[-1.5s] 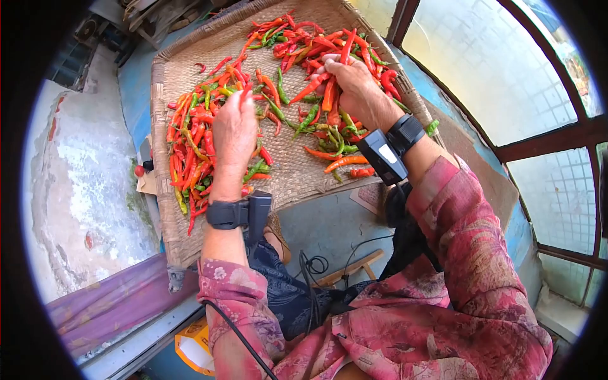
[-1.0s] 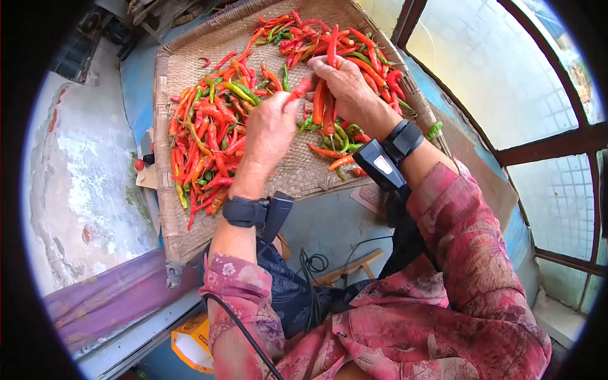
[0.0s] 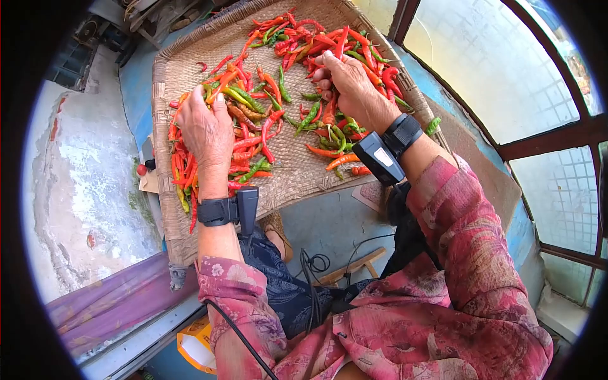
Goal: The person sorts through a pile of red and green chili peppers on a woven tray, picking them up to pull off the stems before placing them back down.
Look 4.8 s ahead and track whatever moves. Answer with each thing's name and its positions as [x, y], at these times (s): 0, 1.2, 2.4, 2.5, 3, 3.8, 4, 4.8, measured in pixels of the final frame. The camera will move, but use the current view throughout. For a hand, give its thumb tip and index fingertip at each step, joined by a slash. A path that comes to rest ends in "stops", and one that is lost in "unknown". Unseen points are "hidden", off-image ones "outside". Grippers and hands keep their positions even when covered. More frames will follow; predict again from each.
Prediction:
bunch of red chilies: [333, 81] [286, 88] hidden hidden hidden hidden hidden hidden
bunch of red and green chilies: hidden hidden [321, 111] [323, 100] [363, 65] [339, 67] [337, 68] [342, 81]
left hand: [221, 93]/[214, 91] [288, 89]/[290, 91] [290, 108]/[288, 101] [286, 108]/[284, 102] [304, 108]/[302, 100] [293, 89]/[289, 88] [297, 86]/[293, 87] [312, 94]/[311, 97]
right hand: [326, 53]/[318, 65] [279, 113]/[286, 113] [332, 123]/[318, 107] [324, 113]/[321, 95] [361, 50]/[353, 49] [331, 56]/[334, 52] [328, 66]/[328, 61] [337, 63]/[336, 63]

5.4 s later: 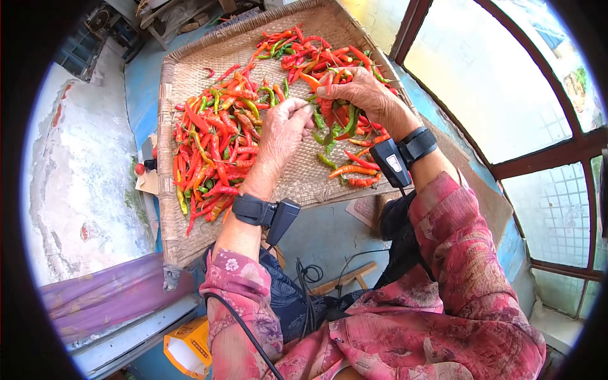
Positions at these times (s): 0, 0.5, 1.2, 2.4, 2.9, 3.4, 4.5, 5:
bunch of red and green chilies: [334, 112] [335, 118] [329, 114] [328, 120] [340, 102] [334, 109] [329, 126] [346, 97]
orange chili pepper: [310, 81] [306, 93] [309, 74] [198, 105] stops
red chili pepper: hidden hidden [314, 104] [306, 107] [202, 98] hidden hidden hidden
red chili pepper: hidden hidden hidden hidden hidden [319, 101] [307, 111] [240, 91]
plump orange chili pepper: hidden hidden hidden hidden [334, 105] [328, 113] [319, 134] [334, 95]
left hand: [313, 107]/[314, 112] [307, 107]/[309, 109] [317, 118]/[301, 108] [311, 110]/[307, 105] [209, 98]/[197, 94] [296, 161]/[304, 156] [309, 119]/[308, 115] [238, 106]/[237, 107]
right hand: [321, 93]/[322, 93] [315, 114]/[316, 107] [311, 89]/[315, 87] [302, 94]/[304, 95] [331, 67]/[330, 70] [321, 77]/[320, 82] [303, 95]/[302, 97] [341, 64]/[342, 58]

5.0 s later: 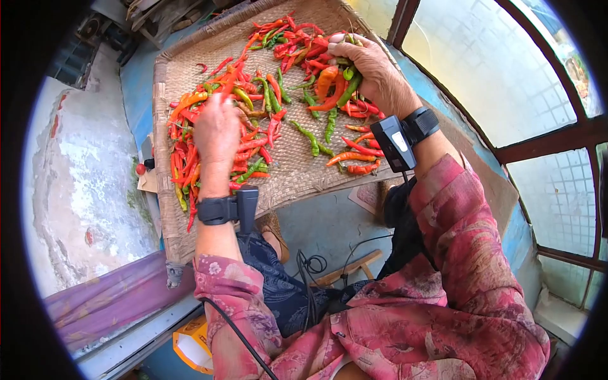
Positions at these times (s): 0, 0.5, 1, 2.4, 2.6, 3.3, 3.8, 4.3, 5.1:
bunch of red and green chilies: [338, 82] [320, 98] [332, 88] [325, 97] [326, 98] [326, 90] [306, 123] [323, 99] hidden
red chili pepper: [229, 84] [220, 120] hidden hidden hidden hidden hidden hidden hidden
plump orange chili pepper: [325, 81] [302, 101] [186, 101] hidden hidden hidden hidden hidden hidden
long red chili pepper: hidden hidden hidden [239, 100] [221, 115] hidden hidden hidden hidden
left hand: [228, 100]/[228, 100] [307, 109]/[301, 102] [199, 95]/[179, 91] [232, 119]/[233, 112] [212, 130]/[214, 116] [204, 118]/[198, 105] [296, 108]/[290, 102] [198, 113]/[189, 114] [225, 124]/[217, 123]
right hand: [330, 49]/[332, 42] [299, 64]/[302, 63] [321, 49]/[322, 51] [293, 81]/[302, 85] [300, 69]/[307, 77] [306, 91]/[301, 67] [273, 90]/[278, 100] [315, 52]/[300, 67] [292, 62]/[294, 69]

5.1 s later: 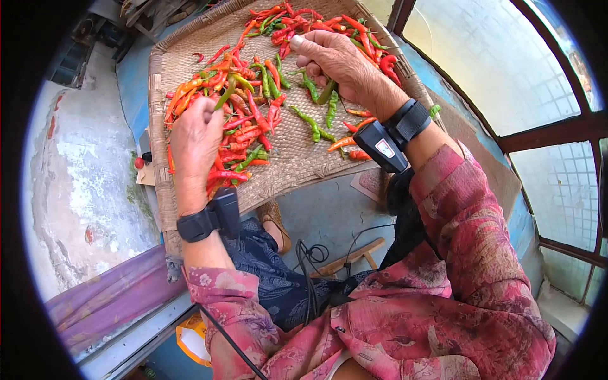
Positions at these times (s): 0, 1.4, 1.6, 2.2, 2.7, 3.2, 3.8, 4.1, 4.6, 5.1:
large green chili pepper: [326, 92] [266, 78] [227, 95] hidden hidden hidden hidden hidden hidden hidden
green chili pepper: hidden hidden hidden [285, 79] [226, 104] hidden hidden hidden hidden hidden
short green chili pepper: hidden hidden hidden hidden hidden [271, 107] [267, 106] [255, 98] hidden hidden
small yellow-green chili pepper: [326, 135] [326, 135] [326, 135] [326, 135] [326, 135] [326, 135] [326, 135] [326, 135] [320, 137] [283, 88]
long orange chili pepper: [344, 142] [344, 142] [344, 142] [344, 142] [344, 142] [344, 142] [344, 142] [344, 142] [353, 146] [306, 109]
left hand: [221, 111]/[213, 111] [269, 100]/[267, 104] [224, 120]/[220, 123] [279, 110]/[269, 111] [232, 114]/[218, 107] [263, 108]/[267, 96] [264, 110]/[259, 91] [259, 110]/[252, 89] [242, 109]/[237, 101] [286, 92]/[284, 86]
right hand: [290, 44]/[292, 52] [282, 62]/[270, 55] [300, 106]/[305, 94] [300, 90]/[302, 82] [316, 100]/[313, 99] [279, 113]/[279, 108] [298, 101]/[297, 94] [299, 122]/[298, 108] [334, 134]/[327, 128] [302, 93]/[300, 84]

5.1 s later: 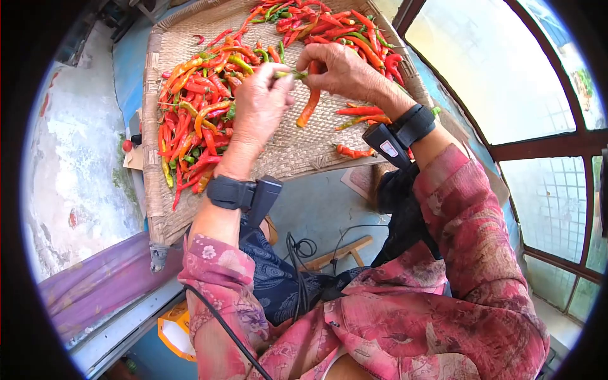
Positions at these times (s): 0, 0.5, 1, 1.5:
long orange chili pepper: [312, 97] [299, 84] [240, 130] [240, 130]
wrinkled red-orange chili pepper: [354, 152] [354, 152] [353, 135] [308, 90]
left hand: [292, 78]/[290, 72] [300, 99]/[290, 97] [213, 113]/[206, 112] [323, 105]/[319, 106]
right hand: [309, 81]/[307, 72] [298, 79]/[297, 65] [360, 135]/[343, 111] [319, 108]/[312, 87]

